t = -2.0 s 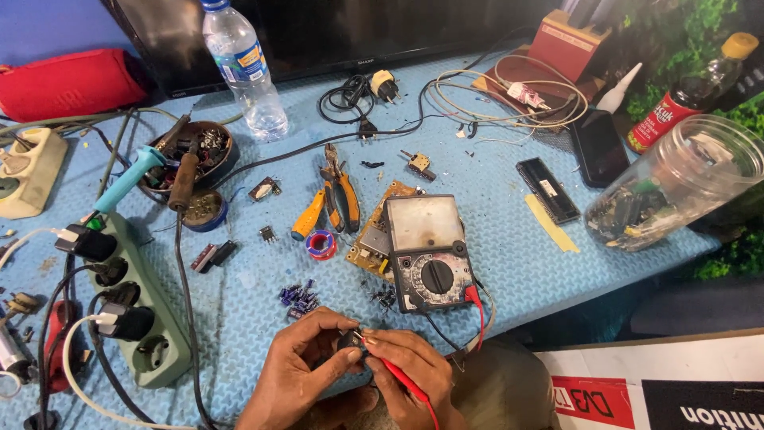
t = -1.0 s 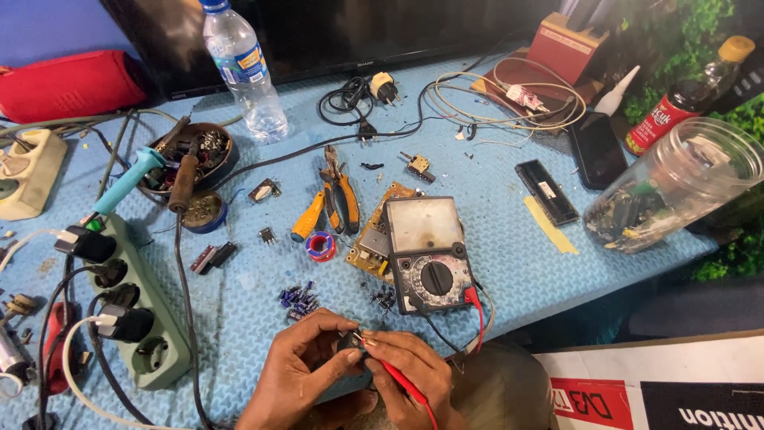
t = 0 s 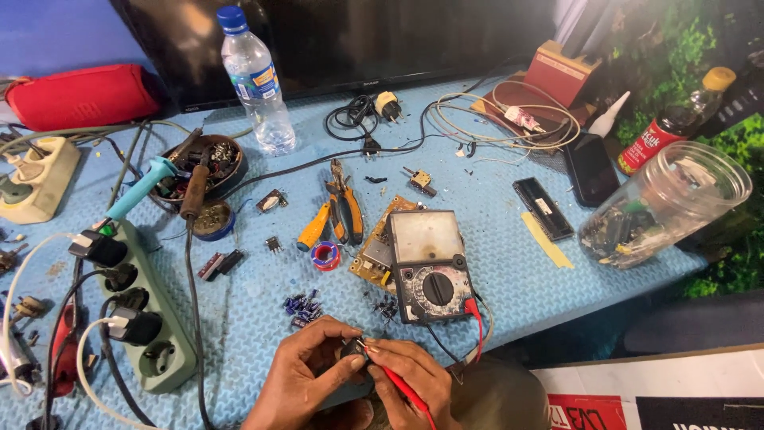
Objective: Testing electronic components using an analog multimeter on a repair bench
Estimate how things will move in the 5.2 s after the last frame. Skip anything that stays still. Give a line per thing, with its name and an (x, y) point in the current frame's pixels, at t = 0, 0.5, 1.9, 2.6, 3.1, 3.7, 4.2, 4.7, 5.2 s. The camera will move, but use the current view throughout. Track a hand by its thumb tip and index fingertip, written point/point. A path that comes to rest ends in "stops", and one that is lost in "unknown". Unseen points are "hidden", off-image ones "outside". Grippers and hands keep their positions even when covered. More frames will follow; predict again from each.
small black electronic component: (355, 350) (351, 349) (351, 355) (345, 343) (347, 343) (346, 342) stops
red multimeter probe: (402, 385) (395, 385) (408, 381) (399, 358) (396, 361) (394, 359) (394, 360) (401, 362) (395, 373)
left hand: (360, 355)/(361, 336) (357, 354)/(361, 334) (355, 361)/(360, 335) (349, 350)/(354, 320) (350, 351)/(355, 324) (350, 351)/(351, 330) (349, 351)/(351, 330) (349, 349)/(349, 331) (347, 345)/(348, 328)
right hand: (373, 366)/(369, 349) (365, 366)/(361, 351) (378, 365)/(368, 345) (359, 348)/(360, 328) (361, 351)/(361, 331) (361, 351)/(360, 332) (361, 351)/(360, 334) (375, 348)/(365, 329) (370, 359)/(363, 339)

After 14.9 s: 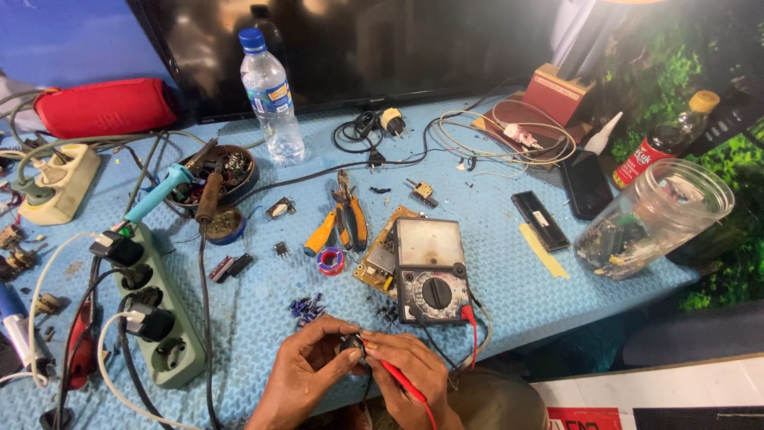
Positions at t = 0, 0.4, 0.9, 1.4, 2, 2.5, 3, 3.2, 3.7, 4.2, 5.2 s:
small black electronic component: (352, 343) (352, 344) (352, 344) (347, 344) (356, 170) (369, 177) (370, 175) (372, 177) (376, 179) stops
red multimeter probe: (401, 377) (400, 377) (401, 378) (421, 380) (475, 155) (437, 153) (431, 157) (430, 159) (426, 170) (424, 175) (424, 185)
black multimeter test lead: (370, 382) (369, 383) (369, 382) (370, 364) (389, 202) (396, 200) (396, 195) (398, 198) (394, 200) stops
left hand: (357, 349)/(358, 334) (357, 349)/(359, 333) (357, 349)/(358, 335) (352, 350)/(352, 330) (364, 174)/(363, 165) (375, 176)/(373, 168) (371, 181)/(369, 172) (371, 185)/(370, 173) (376, 188)/(374, 174) (383, 194)/(380, 177) (382, 194)/(380, 176)
right hand: (368, 355)/(367, 348) (367, 356)/(367, 347) (368, 358)/(366, 348) (393, 362)/(392, 351) (450, 145)/(436, 145) (415, 145)/(402, 143) (409, 156)/(397, 156) (407, 157)/(396, 159) (395, 182)/(391, 167) (393, 189)/(390, 171) (396, 190)/(394, 174)

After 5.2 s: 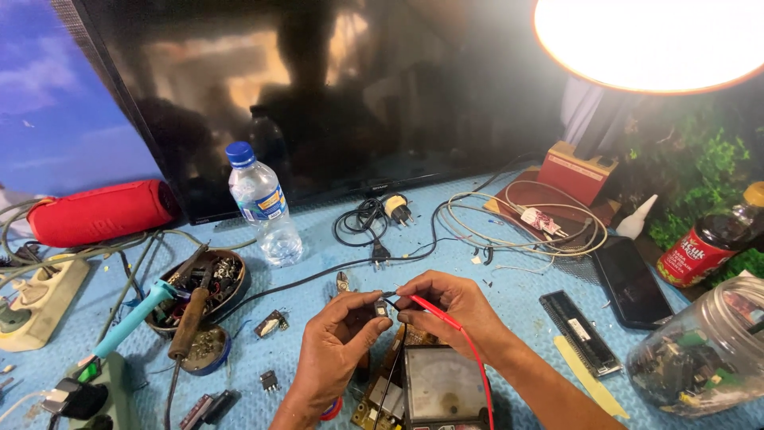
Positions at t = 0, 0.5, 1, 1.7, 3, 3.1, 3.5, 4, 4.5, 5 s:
red multimeter probe: (434, 311) (434, 313) (434, 313) (435, 315) (438, 296) stops
right hand: (401, 316)/(398, 297) (401, 316)/(398, 298) (401, 315)/(399, 298) (401, 318)/(399, 300) (410, 300)/(399, 298) (409, 303)/(399, 301) stops

